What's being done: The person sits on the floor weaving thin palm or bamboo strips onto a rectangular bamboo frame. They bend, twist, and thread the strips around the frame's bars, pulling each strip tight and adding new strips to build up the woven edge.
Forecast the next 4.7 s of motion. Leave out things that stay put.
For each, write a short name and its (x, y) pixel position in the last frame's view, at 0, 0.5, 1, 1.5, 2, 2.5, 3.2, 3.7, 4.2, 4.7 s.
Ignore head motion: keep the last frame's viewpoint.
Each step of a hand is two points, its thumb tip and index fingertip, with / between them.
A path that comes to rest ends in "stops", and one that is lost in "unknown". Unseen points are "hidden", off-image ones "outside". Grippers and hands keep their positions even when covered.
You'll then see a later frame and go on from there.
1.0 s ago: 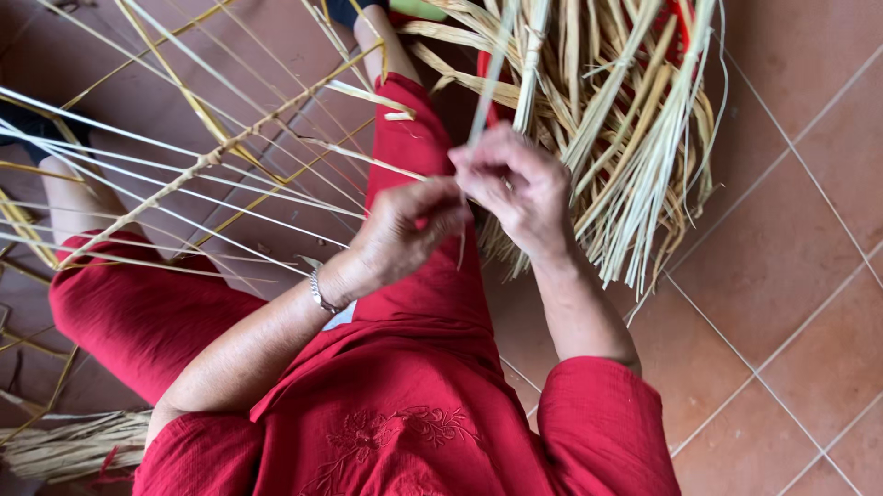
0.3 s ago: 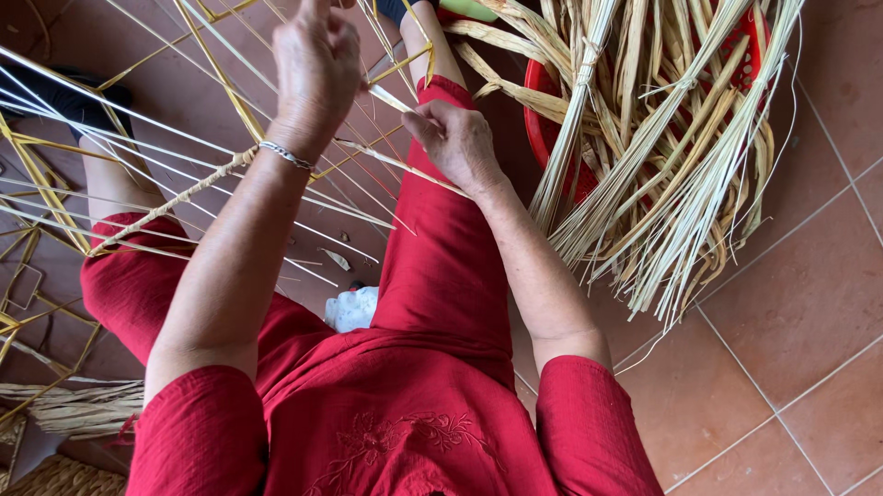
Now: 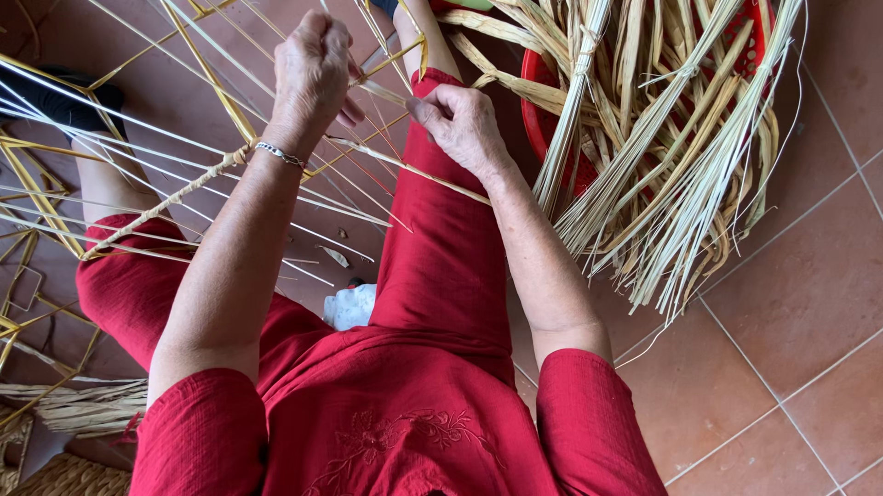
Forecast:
flat dried palm strip: (386, 95) (385, 94) (363, 58) (348, 60) (358, 88) (363, 94) (370, 101) (373, 46) (396, 50) (383, 41)
left hand: (341, 31)/(345, 34) (340, 38)/(338, 40) (352, 70)/(347, 62) (358, 72)/(364, 66) (358, 68)/(361, 67) (359, 68)/(354, 59) (354, 58)/(371, 50) (373, 77)/(355, 52) (367, 76)/(377, 81) (368, 65)/(355, 37)
right hand: (411, 102)/(422, 115) (411, 99)/(429, 127) outside/(374, 11) (385, 70)/(384, 78) (356, 107)/(377, 104) (358, 104)/(366, 106) (382, 117)/(383, 129) outside (403, 28)/(404, 48) (394, 10)/(401, 13)

